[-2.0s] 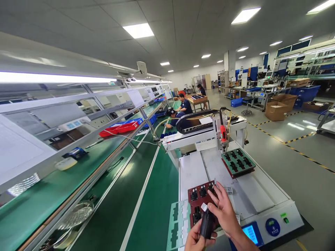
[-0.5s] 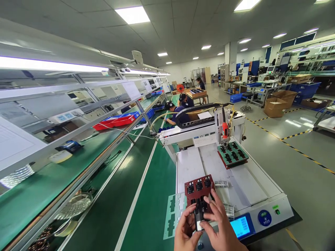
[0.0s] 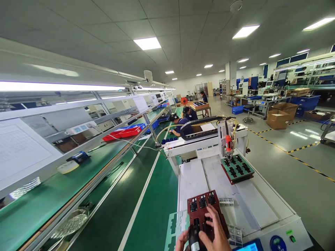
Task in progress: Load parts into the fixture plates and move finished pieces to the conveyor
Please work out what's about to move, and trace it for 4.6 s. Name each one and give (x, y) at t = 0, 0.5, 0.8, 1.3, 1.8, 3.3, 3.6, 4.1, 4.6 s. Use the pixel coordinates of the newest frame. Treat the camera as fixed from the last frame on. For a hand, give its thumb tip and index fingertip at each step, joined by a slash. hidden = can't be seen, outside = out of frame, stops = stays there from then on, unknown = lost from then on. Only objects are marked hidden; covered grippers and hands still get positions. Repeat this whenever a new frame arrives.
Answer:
black pump housing: (198, 249) outside outside outside outside outside outside hidden hidden
black pump housing: (207, 227) (199, 237) outside (196, 243) (197, 242) (183, 250) (183, 250) outside outside
black pump housing: (196, 222) (196, 222) (196, 222) hidden hidden (198, 228) (196, 230) (195, 250) (194, 247)
right hand: (202, 235)/(207, 209) (201, 216)/(211, 195) (202, 223)/(206, 202) (202, 240)/(205, 216) (200, 242)/(207, 213) (198, 231)/(195, 213) (200, 215)/(203, 203) (199, 227)/(196, 212) (199, 240)/outside

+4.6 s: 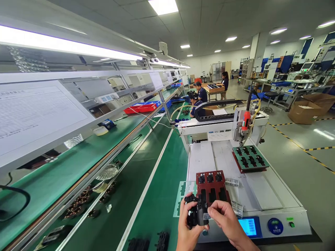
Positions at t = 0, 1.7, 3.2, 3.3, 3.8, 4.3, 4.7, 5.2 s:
black pump housing: (203, 211) (271, 240) hidden hidden hidden hidden hidden hidden
sheet of sticker labels: (237, 208) (237, 208) (250, 198) (252, 197) (252, 196) (255, 196) (251, 197) (250, 202)
left hand: (207, 222)/(197, 205) outside/(281, 238) (252, 203)/(251, 198) (255, 203)/(253, 199) (249, 194)/(244, 197) (247, 192)/(246, 192) (244, 190)/(239, 196) (230, 191)/(225, 182)
right hand: (209, 207)/(211, 217) outside/(268, 246) (256, 200)/(252, 197) (256, 199)/(253, 196) (256, 198)/(252, 194) (257, 196)/(260, 184) (255, 194)/(261, 182) (231, 184)/(236, 171)

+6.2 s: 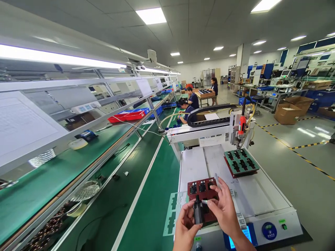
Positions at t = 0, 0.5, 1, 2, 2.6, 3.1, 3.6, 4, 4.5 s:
black pump housing: (198, 211) (198, 210) (200, 211) (201, 215) (187, 214) (186, 230) (182, 223) (183, 225) (183, 228)
black pump housing: (202, 187) (202, 187) (202, 187) (202, 187) (202, 186) (194, 192) (192, 214) (195, 214) (195, 216)
left hand: (200, 222)/(194, 203) (201, 219)/(194, 206) (204, 223)/(195, 207) (206, 227)/(196, 209) (191, 221)/(182, 206) (188, 216)/(187, 215) (194, 226)/(188, 206) (195, 226)/(189, 208) (196, 227)/(188, 210)
right hand: (210, 199)/(217, 180) (204, 212)/(211, 188) (206, 214)/(213, 186) (207, 219)/(217, 190) (200, 196)/(206, 180) (197, 185)/(206, 169) (201, 204)/(205, 186) (199, 213)/(204, 193) (197, 216)/(203, 194)

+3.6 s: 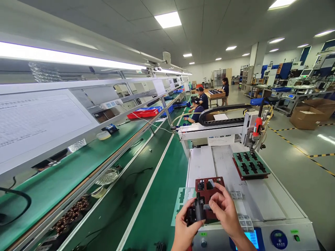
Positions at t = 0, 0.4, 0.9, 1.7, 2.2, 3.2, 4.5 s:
black pump housing: (190, 215) (191, 218) (191, 220) (188, 221) (183, 244) (187, 220) hidden
black pump housing: (199, 209) (202, 210) (201, 211) (196, 212) (180, 212) (190, 211) (196, 216)
black pump housing: (200, 185) (200, 185) (200, 185) (200, 185) (200, 185) (199, 209) (205, 211)
left hand: (201, 220)/(196, 200) (202, 220)/(197, 202) (203, 221)/(197, 204) (195, 218)/(194, 205) (175, 215)/(190, 208) (200, 219)/(197, 199) (206, 219)/(201, 202)
right hand: (210, 200)/(213, 184) (207, 208)/(212, 190) (205, 210)/(211, 191) (197, 216)/(201, 188) (201, 186)/(202, 175) (208, 199)/(208, 203) (208, 211)/(213, 210)

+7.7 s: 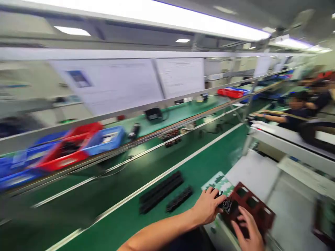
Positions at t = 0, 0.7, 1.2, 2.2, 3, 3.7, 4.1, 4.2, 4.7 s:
bunch of black plastic parts: (226, 204) (263, 212) (255, 200) (245, 197) (252, 203) stops
bunch of black plastic parts: (173, 205) hidden hidden (176, 195) (219, 204) (260, 239) (252, 233) (250, 231) (244, 224)
left hand: (222, 213)/(226, 199) (244, 216)/(265, 201) (240, 194)/(249, 193) (175, 205)/(179, 194) (217, 217)/(226, 204) (236, 218)/(258, 214) unknown
right hand: (235, 223)/(237, 211) (267, 219)/(267, 214) (258, 207)/(259, 200) (247, 198)/(255, 194) (231, 225)/(234, 213) outside/(259, 236) (250, 235)/(251, 222) unknown

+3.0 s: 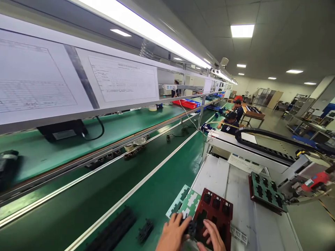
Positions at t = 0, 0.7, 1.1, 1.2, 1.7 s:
bunch of black plastic parts: (191, 227) (229, 237) (222, 236) (220, 235) (216, 231)
left hand: (188, 242)/(195, 219) (206, 228)/(222, 212) unknown
right hand: (202, 240)/(204, 224) (228, 246)/(225, 233) (218, 237)/(217, 223) unknown

